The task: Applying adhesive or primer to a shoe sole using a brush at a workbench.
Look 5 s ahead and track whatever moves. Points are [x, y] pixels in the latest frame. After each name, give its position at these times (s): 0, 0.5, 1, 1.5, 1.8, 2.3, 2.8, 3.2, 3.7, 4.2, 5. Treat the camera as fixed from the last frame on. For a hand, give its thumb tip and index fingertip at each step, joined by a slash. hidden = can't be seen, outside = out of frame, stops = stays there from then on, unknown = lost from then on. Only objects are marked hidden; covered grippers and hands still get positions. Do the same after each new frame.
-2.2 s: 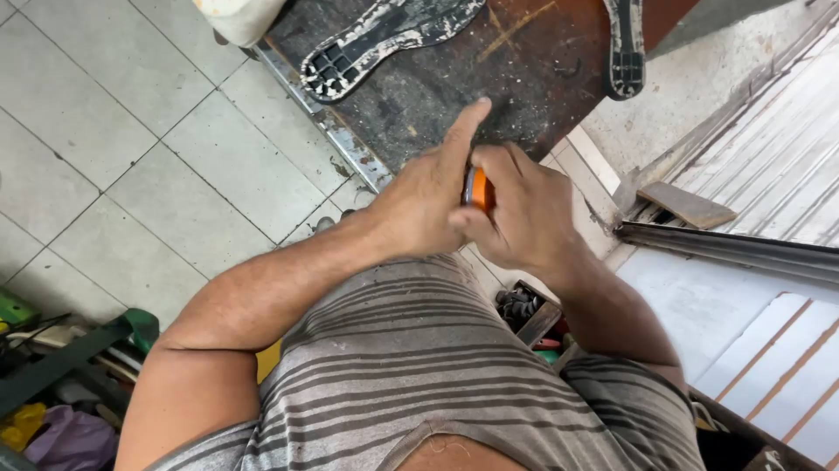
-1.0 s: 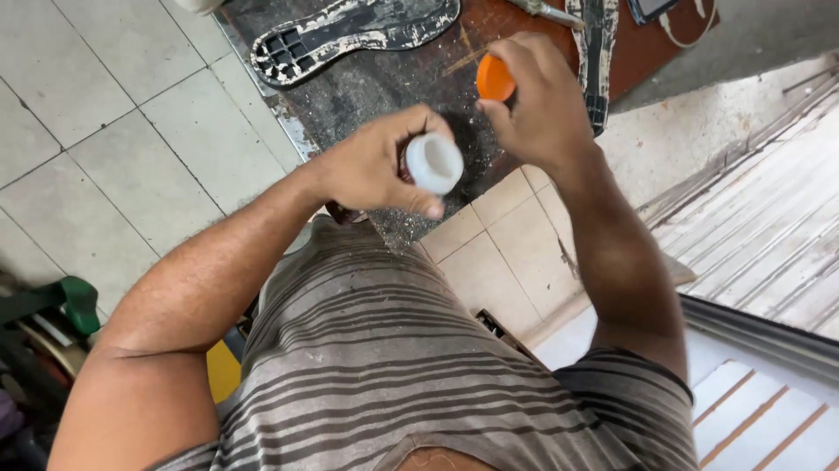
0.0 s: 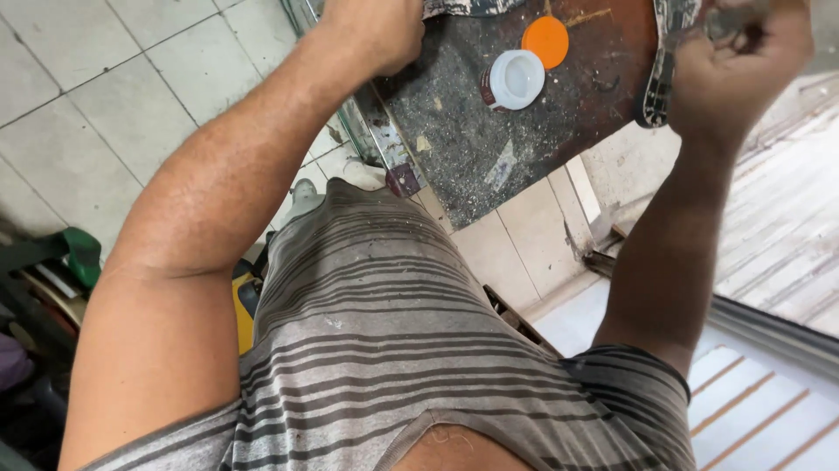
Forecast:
black shoe sole with white residue: [452, 5] [274, 47] [206, 99] [260, 147] [313, 152] [362, 170] [392, 186] [367, 200] [361, 200] [381, 185] [336, 209]
long wooden-handled brush: [734, 20] [670, 149] [665, 108] [679, 132] [636, 153] [632, 125] [598, 153] [579, 198] [545, 218] [485, 273] [576, 214]
left hand: [403, 31]/[402, 26] [300, 80]/[311, 18] [147, 117]/[260, 69] [218, 111]/[309, 103] [238, 131]/[345, 94] [289, 137]/[384, 108] [316, 171]/[412, 108] [323, 250]/[373, 97] [296, 250]/[374, 92] [299, 188]/[392, 94] [208, 234]/[369, 137]
right hand: [700, 43]/[724, 48] [581, 108]/[578, 103] [530, 71]/[541, 64] [603, 91]/[621, 89] [622, 102]/[593, 106] [583, 100]/[589, 104] [481, 109]/[528, 105] [463, 118]/[499, 134] [433, 126]/[474, 141] [387, 191]/[413, 203] [465, 118]/[505, 132]

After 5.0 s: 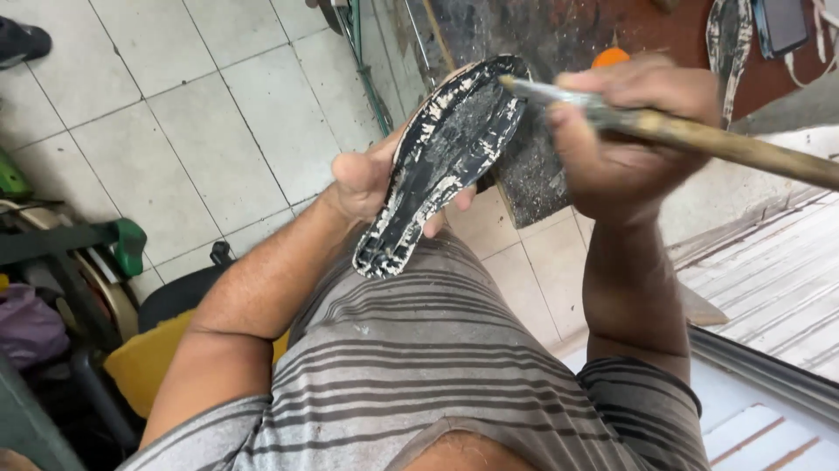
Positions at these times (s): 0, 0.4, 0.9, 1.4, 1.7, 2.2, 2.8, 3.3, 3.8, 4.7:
black shoe sole with white residue: [442, 160] [451, 156] [446, 146] [424, 131] [425, 125] [439, 147] [435, 145] [430, 100] [479, 96] [481, 110]
long wooden-handled brush: [695, 137] [726, 96] [606, 201] [662, 75] [671, 50] [727, 56] [755, 93] [751, 118] [652, 140] [595, 187]
left hand: [346, 158]/[476, 104] [354, 146]/[474, 85] [405, 88]/[491, 114] [343, 98]/[460, 95] [336, 114]/[450, 89] [362, 146]/[461, 96] [396, 216]/[444, 134] [384, 176]/[433, 96] [378, 117]/[481, 100] [381, 103]/[488, 80]
right hand: [582, 76]/[629, 78] [608, 53]/[661, 56] [457, 153]/[471, 175] [533, 24]/[568, 30] [552, 17]/[601, 21] [600, 16]/[616, 26] [613, 87]/[627, 80] [675, 98]/[675, 95] [560, 146]/[583, 120] [474, 166]/[504, 182]

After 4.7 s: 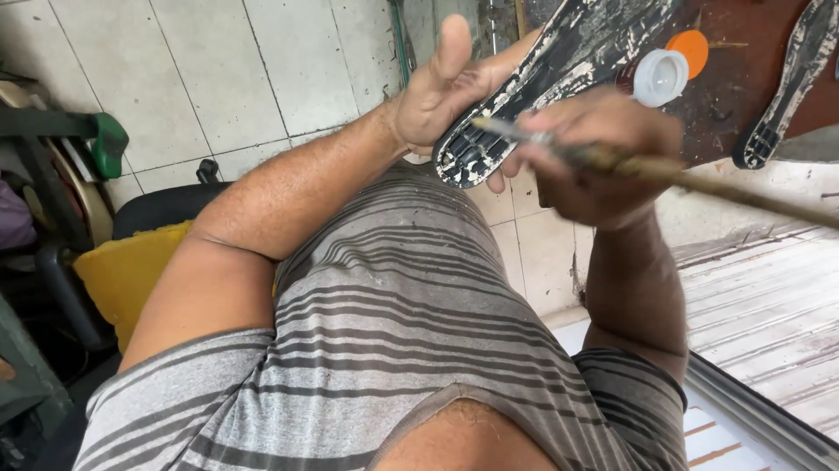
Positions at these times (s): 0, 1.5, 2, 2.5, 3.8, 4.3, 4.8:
black shoe sole with white residue: [557, 68] [567, 72] [564, 49] [541, 36] [577, 48] [577, 54] [570, 55]
long wooden-handled brush: [675, 177] hidden [751, 108] [835, 104] [709, 131] [689, 175] [664, 229]
left hand: [454, 35]/[566, 37] [434, 59]/[555, 40] [454, 51]/[563, 30] [475, 34]/[525, 55] [499, 67]/[545, 65] [505, 69]/[548, 59] [511, 61]/[555, 50]

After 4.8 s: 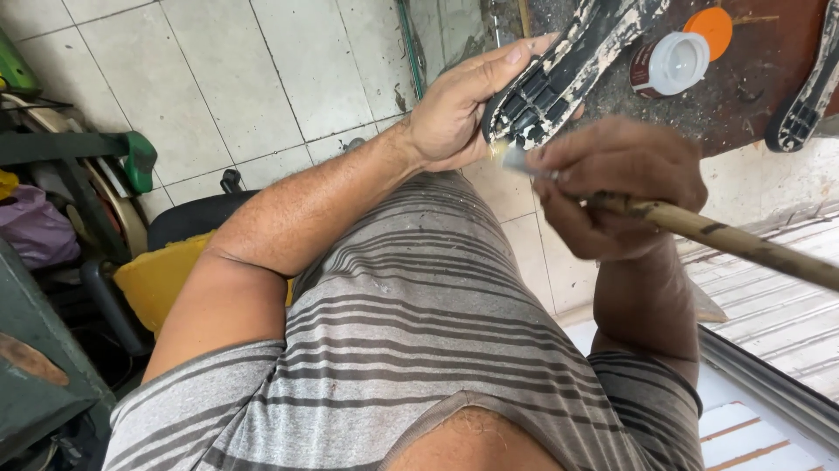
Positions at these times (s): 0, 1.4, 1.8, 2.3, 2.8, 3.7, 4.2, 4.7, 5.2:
black shoe sole with white residue: [583, 42] [596, 29] [581, 32] [585, 25] [591, 46] outside [389, 74] [463, 149] [456, 173]
long wooden-handled brush: [688, 224] [727, 140] [701, 151] [700, 213] [751, 96] outside [807, 134] [704, 165] [707, 161]
left hand: [520, 53]/[567, 36] [513, 70]/[554, 39] [520, 43]/[562, 8] [521, 39]/outside [530, 59]/[580, 24] [482, 44]/outside outside [507, 14]/[537, 24] [515, 34]/[552, 72]
right hand: [553, 162]/[565, 179] [599, 90]/[633, 113] [560, 140]/[614, 139] [573, 155]/[613, 169] [665, 26]/[700, 50] [715, 59]/[736, 50] [775, 69]/[762, 83] [573, 136]/[616, 126] [571, 108]/[599, 103]

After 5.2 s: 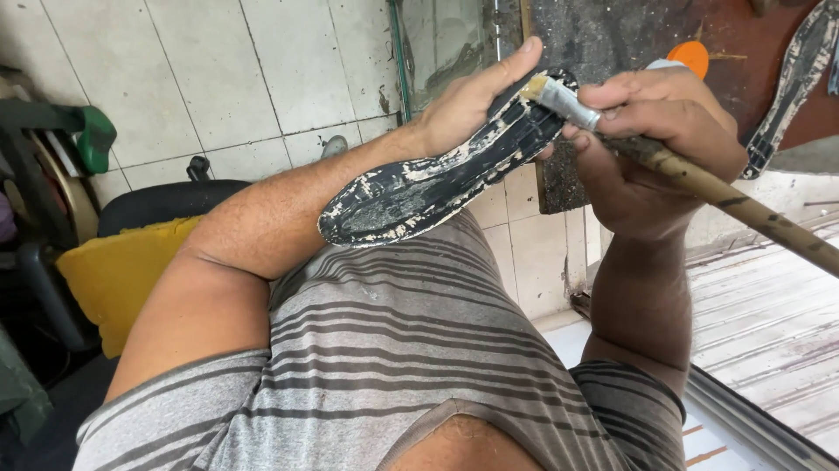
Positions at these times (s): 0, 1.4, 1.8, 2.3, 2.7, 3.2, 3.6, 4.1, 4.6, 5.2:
black shoe sole with white residue: [452, 177] [459, 165] [457, 164] [458, 166] [461, 157] [464, 148] [467, 139] [466, 154] [465, 157] [457, 171]
long wooden-handled brush: [701, 182] [699, 208] [736, 144] [714, 140] [734, 132] [740, 136] [695, 195] [711, 168] [665, 192] [651, 196]
left hand: [526, 45]/[551, 87] [517, 33]/[542, 43] [523, 29]/[550, 73] [516, 41]/[547, 81] [508, 20]/[560, 84] [504, 15]/[559, 68] [502, 20]/[541, 11] [513, 15]/[568, 81] [506, 46]/[532, 39] [499, 53]/[530, 84]
right hand: [577, 122]/[604, 119] [584, 133]/[601, 165] [614, 105]/[627, 127] [604, 78]/[632, 110] [633, 58]/[662, 78] [646, 76]/[659, 99] [587, 129]/[606, 152] [641, 92]/[652, 120] [549, 132]/[573, 146] [586, 98]/[602, 132]

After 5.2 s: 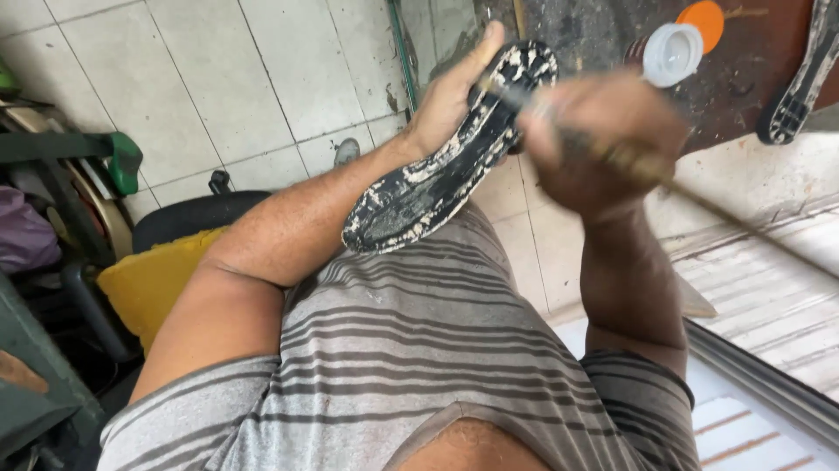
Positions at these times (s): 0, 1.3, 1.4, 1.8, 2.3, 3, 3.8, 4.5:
black shoe sole with white residue: [455, 162] [513, 109] [508, 113] [507, 109] [531, 105] [531, 112] [569, 67] [542, 66]
long wooden-handled brush: [655, 173] outside outside [808, 142] [732, 118] [722, 157] [677, 78] [667, 82]
left hand: [486, 37]/[525, 66] [446, 42]/[539, 63] [442, 45]/[534, 66] [428, 46]/[525, 75] [445, 63]/[552, 62] [434, 71]/[546, 60] [544, 192]/[568, 44] [532, 190]/[542, 48]
right hand: [579, 75]/[598, 109] [709, 48]/[744, 47] [743, 53]/[766, 50] [766, 82]/[752, 81] [602, 104]/[642, 87] [596, 113]/[616, 116] [563, 105]/[600, 122] [561, 112]/[593, 129]

